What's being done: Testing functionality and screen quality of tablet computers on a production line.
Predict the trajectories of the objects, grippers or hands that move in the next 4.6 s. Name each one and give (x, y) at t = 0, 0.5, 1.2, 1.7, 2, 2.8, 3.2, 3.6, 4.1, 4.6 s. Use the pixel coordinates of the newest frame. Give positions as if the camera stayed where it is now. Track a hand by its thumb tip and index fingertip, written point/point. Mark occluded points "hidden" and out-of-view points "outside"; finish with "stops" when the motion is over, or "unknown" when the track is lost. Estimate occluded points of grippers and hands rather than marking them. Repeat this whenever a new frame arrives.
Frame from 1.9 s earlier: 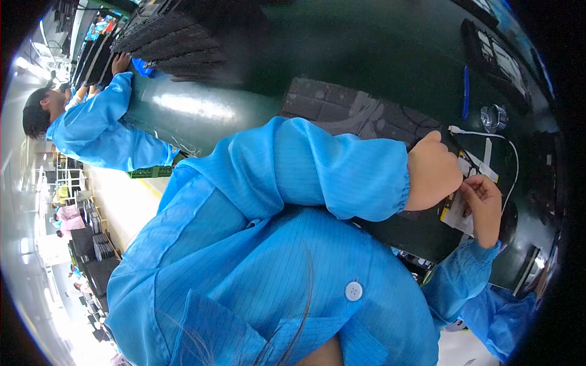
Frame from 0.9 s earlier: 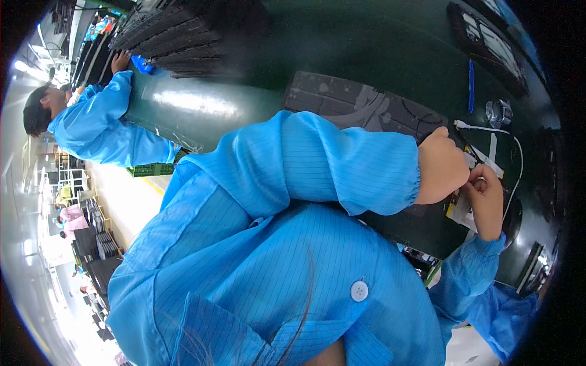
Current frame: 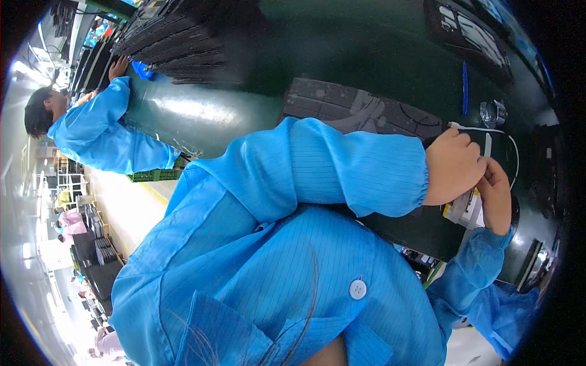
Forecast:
black tablet computer: (371, 124) (371, 124) (371, 124) (371, 124) (371, 124) (371, 124) (335, 146) (354, 135) (384, 110) (386, 104)
clear protective screen film: (371, 124) (371, 124) (371, 124) (371, 124) (371, 124) (371, 124) (335, 146) (354, 135) (384, 110) (386, 104)
left hand: (473, 174)/(472, 165) (455, 170)/(454, 163) (447, 170)/(444, 167) (447, 168)/(446, 168) (449, 167)/(449, 165) (273, 123)/(276, 108) (272, 111)/(289, 108) (303, 59)/(328, 77) (328, 39)/(360, 62) (328, 39)/(361, 63)
right hand: (472, 176)/(472, 167) (476, 171)/(477, 161) (473, 171)/(472, 164) (464, 174)/(466, 165) (464, 173)/(468, 168) (487, 158)/(486, 156) (489, 157)/(488, 155) (490, 144)/(492, 141) (344, 164)/(378, 121) (350, 154)/(376, 148)

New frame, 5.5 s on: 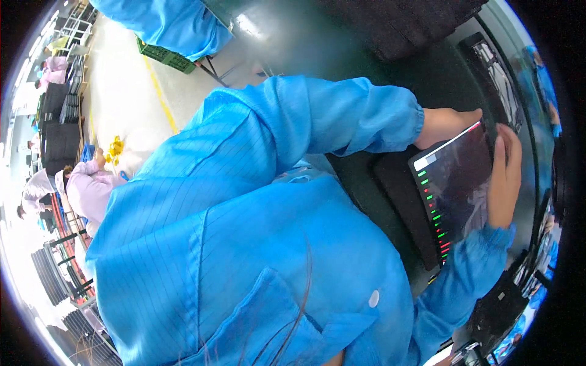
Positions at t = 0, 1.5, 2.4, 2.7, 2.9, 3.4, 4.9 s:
clear protective screen film: (460, 183) (486, 150) (453, 203) (458, 196) (451, 188) (459, 255) (457, 181)
left hand: (477, 113)/(474, 148) (476, 109)/(466, 125) (471, 116)/(468, 120) (459, 167)/(464, 152) (460, 171)/(462, 144) (479, 158)/(457, 127) (470, 105)/(470, 133)
right hand: (497, 139)/(503, 126) (533, 211)/(520, 174) (415, 274)/(436, 260) (475, 245)/(497, 238) (455, 199)/(471, 181) (495, 317)/(483, 311) (463, 242)/(490, 230)

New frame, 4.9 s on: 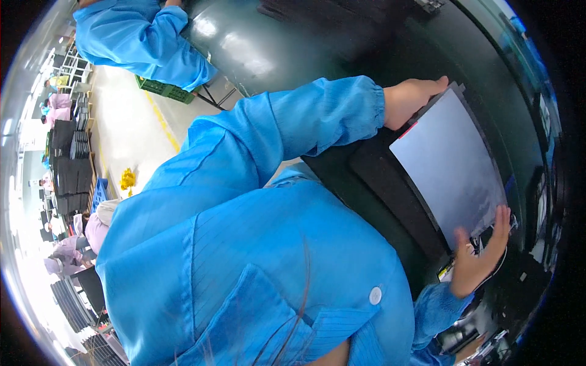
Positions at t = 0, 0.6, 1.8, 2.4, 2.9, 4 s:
right hand: (468, 229)/(494, 210) (470, 213)/(495, 208) (456, 222)/(454, 229) (427, 205)/(432, 212) (418, 201)/(424, 209) (483, 235)/(482, 224)

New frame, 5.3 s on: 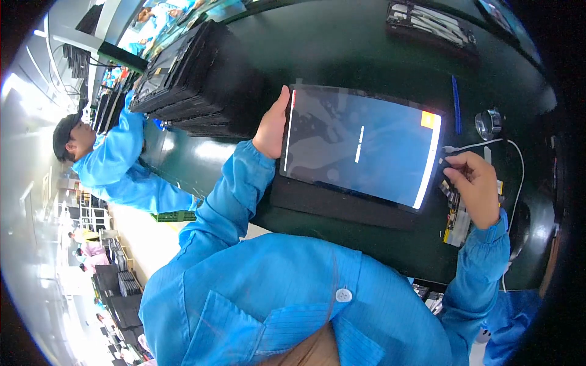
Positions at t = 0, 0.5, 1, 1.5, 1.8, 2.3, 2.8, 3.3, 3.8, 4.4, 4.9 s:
left hand: (283, 88)/(318, 96) (289, 89)/(321, 100) (291, 87)/(323, 97) (295, 86)/(329, 101) (295, 89)/(324, 103) (297, 89)/(326, 100) (295, 87)/(326, 99) (290, 88)/(322, 97) (289, 88)/(321, 100) (285, 86)/(319, 95) (294, 87)/(323, 99)
right hand: (449, 175)/(449, 162) (453, 176)/(453, 167) (448, 173)/(450, 161) (522, 216)/(529, 205) (522, 218)/(527, 204) (453, 176)/(452, 158) (461, 162)/(466, 151) (450, 170)/(448, 169) (449, 171)/(448, 169) (446, 169)/(446, 165) (520, 221)/(525, 210)

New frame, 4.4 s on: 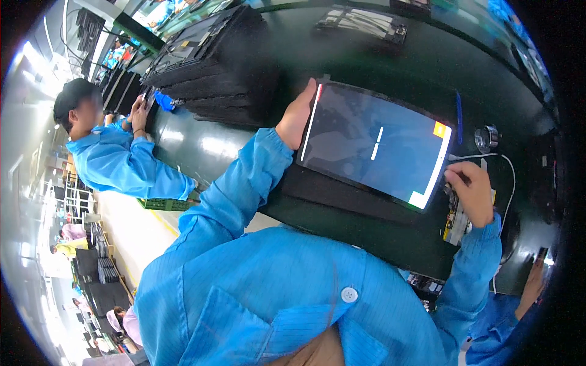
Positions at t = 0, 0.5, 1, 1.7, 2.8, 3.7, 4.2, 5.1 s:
left hand: (310, 80)/(341, 94) (318, 83)/(344, 99) (322, 83)/(347, 101) (321, 83)/(346, 99) (322, 82)/(349, 101) (313, 84)/(340, 97) (311, 85)/(338, 98) (317, 82)/(343, 98)
right hand: (449, 176)/(449, 174) (510, 233)/(515, 224) (503, 218)/(516, 199) (454, 184)/(455, 174) (470, 164)/(469, 153) (454, 180)/(455, 171) (451, 184)/(451, 176) (451, 178)/(453, 167)

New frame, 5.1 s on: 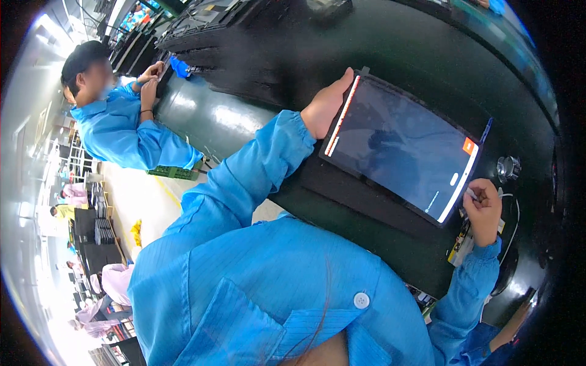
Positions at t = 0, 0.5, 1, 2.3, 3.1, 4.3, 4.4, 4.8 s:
black tablet computer: (405, 148) (400, 147) (398, 149) (398, 150) (400, 151) (347, 175) (344, 166) (344, 166)
blue pen: (486, 132) (486, 132) (486, 132) (486, 132) (486, 132) (486, 132) (486, 132) (520, 137)
left hand: (348, 71)/(373, 93) (345, 71)/(371, 93) (355, 71)/(379, 95) (352, 73)/(372, 93) (352, 73)/(370, 89) (326, 155)/(346, 146) (363, 199)/(374, 194) (420, 217)/(435, 185)
right hand: (465, 197)/(470, 187) (475, 197)/(481, 195) (453, 211)/(484, 165) (484, 223)/(493, 211) (472, 221)/(480, 210) (490, 179)/(491, 160) (499, 148)/(495, 130) (510, 123)/(515, 123)

